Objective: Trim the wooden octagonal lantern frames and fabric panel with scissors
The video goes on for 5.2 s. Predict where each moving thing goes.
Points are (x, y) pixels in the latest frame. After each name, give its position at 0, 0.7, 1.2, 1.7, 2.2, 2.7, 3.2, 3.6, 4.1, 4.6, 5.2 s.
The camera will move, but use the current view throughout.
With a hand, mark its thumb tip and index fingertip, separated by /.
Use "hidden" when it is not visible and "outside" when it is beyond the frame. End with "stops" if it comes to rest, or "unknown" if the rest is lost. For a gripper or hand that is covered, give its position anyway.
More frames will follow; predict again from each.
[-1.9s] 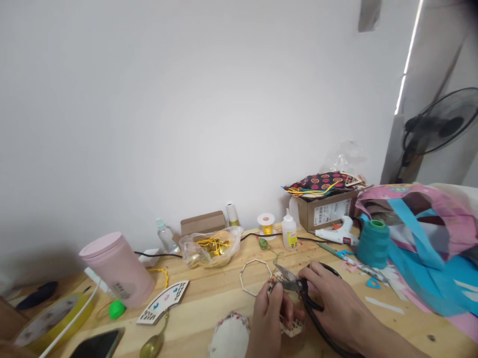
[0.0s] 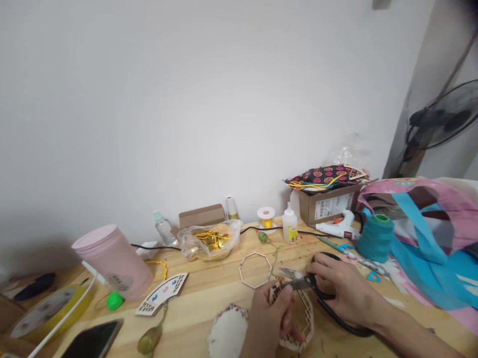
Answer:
large black scissors: (322, 290) (324, 289) (323, 288) (324, 289) (322, 290) (322, 289) (317, 289) (339, 259) (329, 285) (330, 277) (328, 272)
octagonal wooden lattice lantern frame: (292, 315) (295, 317) (296, 317) (294, 315) (293, 312) (292, 311) (286, 308) (294, 327) (293, 309) (285, 278) (265, 272)
left hand: (294, 284)/(293, 298) (295, 284)/(298, 302) (296, 283)/(297, 301) (295, 283)/(296, 299) (291, 278)/(294, 296) (291, 280)/(293, 298) (284, 272)/(287, 293) (295, 288)/(294, 308) (273, 270)/(289, 282) (296, 288)/(300, 275) (286, 274)/(293, 277)
right hand: (325, 287)/(308, 281) (328, 285)/(311, 278) (328, 285)/(311, 277) (327, 285)/(310, 278) (324, 287)/(308, 281) (325, 287)/(309, 281) (321, 282)/(306, 276) (330, 259)/(319, 247) (303, 290)/(299, 276) (300, 272)/(304, 266) (311, 272)/(307, 261)

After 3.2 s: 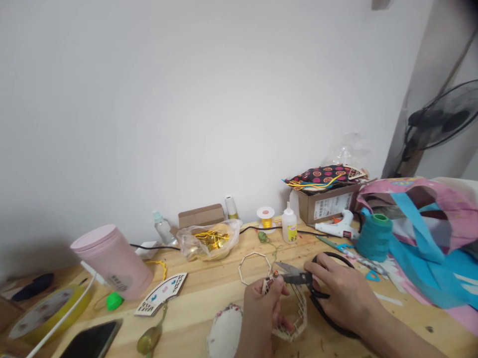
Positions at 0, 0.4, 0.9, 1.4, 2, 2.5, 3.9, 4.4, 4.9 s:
large black scissors: (316, 288) (338, 259) (328, 284) (329, 276) (327, 272) (314, 287) (310, 293) (307, 294) (313, 293)
octagonal wooden lattice lantern frame: (285, 307) (293, 327) (292, 308) (284, 277) (264, 272) (256, 273) (251, 272) stops
left hand: (284, 271)/(286, 293) (295, 288)/(294, 307) (272, 270)/(289, 282) (296, 288)/(299, 274) (285, 274)/(293, 277) (273, 269)/(279, 293) stops
right hand: (321, 282)/(306, 276) (329, 259)/(318, 246) (302, 289)/(298, 275) (299, 272)/(304, 265) (310, 271)/(307, 260) (304, 279)/(304, 275) (300, 296)/(305, 289) (297, 284)/(300, 285) (297, 281)/(309, 295)

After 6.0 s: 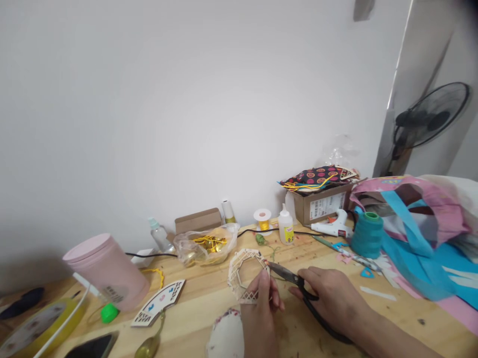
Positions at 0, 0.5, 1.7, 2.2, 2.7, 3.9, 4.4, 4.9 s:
large black scissors: (307, 295) (308, 295) (308, 296) (308, 297) (319, 283) (309, 300) (311, 297) (327, 276)
left hand: (266, 271)/(277, 294) (267, 272)/(278, 297) (267, 270)/(278, 294) (268, 272)/(278, 295) (270, 273)/(279, 293) (270, 277)/(280, 295) (269, 276)/(276, 281) (275, 275)/(285, 298)
right hand: (297, 284)/(302, 287) (300, 283)/(304, 286) (297, 289)/(302, 290) (296, 285)/(302, 292) (303, 279)/(310, 286) (299, 287)/(303, 293) (297, 297)/(306, 295) (301, 268)/(320, 282)

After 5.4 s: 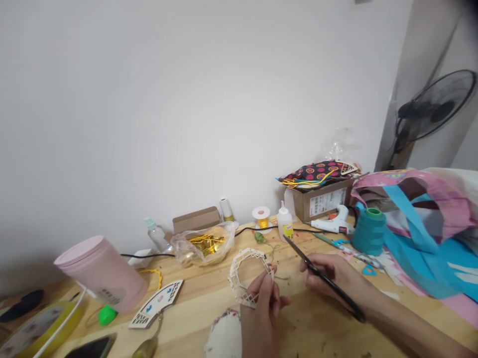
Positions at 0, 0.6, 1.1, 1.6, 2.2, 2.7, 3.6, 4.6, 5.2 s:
large black scissors: (323, 276) (311, 294) (310, 297) (311, 296) (309, 296) (312, 300) (310, 295) stops
left hand: (271, 275)/(278, 273) (272, 275)/(281, 301) (270, 275)/(279, 303) (268, 274)/(277, 300) (268, 275)/(276, 300) (274, 275)/(282, 301) (270, 274)/(278, 298) (273, 275)/(281, 295) (271, 274)/(280, 293)
right hand: (303, 281)/(306, 279) (301, 280)/(303, 282) (300, 281)/(303, 286) (296, 293)/(307, 293) (297, 286)/(302, 287) (299, 285)/(305, 292) (295, 284)/(302, 288) (297, 290)/(307, 295) (296, 285)/(303, 288)

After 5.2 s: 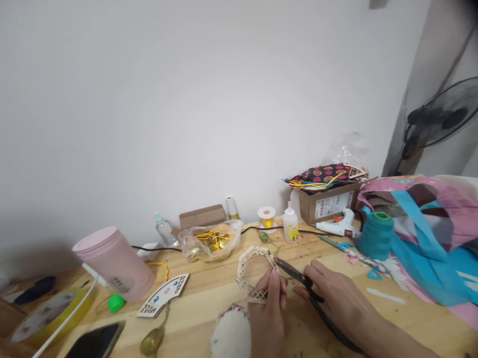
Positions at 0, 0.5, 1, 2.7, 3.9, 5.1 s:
large black scissors: (315, 295) (317, 299) hidden (337, 279) (326, 281) (305, 297)
octagonal wooden lattice lantern frame: (257, 274) (258, 274) (271, 278) (260, 277) (258, 279) (247, 276)
left hand: (278, 271)/(286, 290) (276, 269)/(285, 296) (291, 275)/(296, 301) (279, 275)/(283, 268) (274, 272)/(286, 296) (266, 271)/(275, 288)
right hand: (301, 284)/(307, 287) (300, 282)/(311, 298) unknown

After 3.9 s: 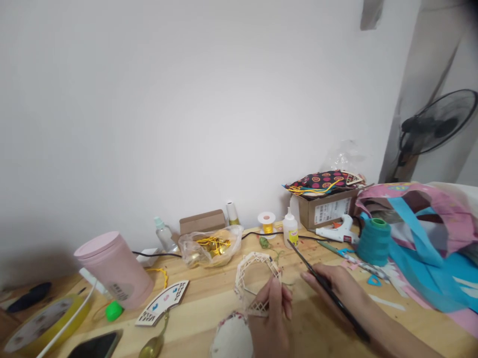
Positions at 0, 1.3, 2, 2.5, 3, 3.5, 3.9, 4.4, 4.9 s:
large black scissors: (326, 286) (306, 303) (306, 305) (318, 295) (312, 301) (306, 303) (308, 305) (315, 296) (308, 304)
octagonal wooden lattice lantern frame: (258, 283) (248, 280) stops
left hand: (275, 277)/(287, 301) (267, 276)/(275, 293) (267, 277)/(275, 291) unknown
right hand: (301, 275)/(315, 294) (296, 298)/(300, 294) (297, 299)/(300, 296) (299, 282)/(309, 296) (303, 304)/(302, 297) (297, 300)/(303, 293) (300, 297)/(303, 299) (301, 292)/(307, 296) (298, 300)/(299, 289)

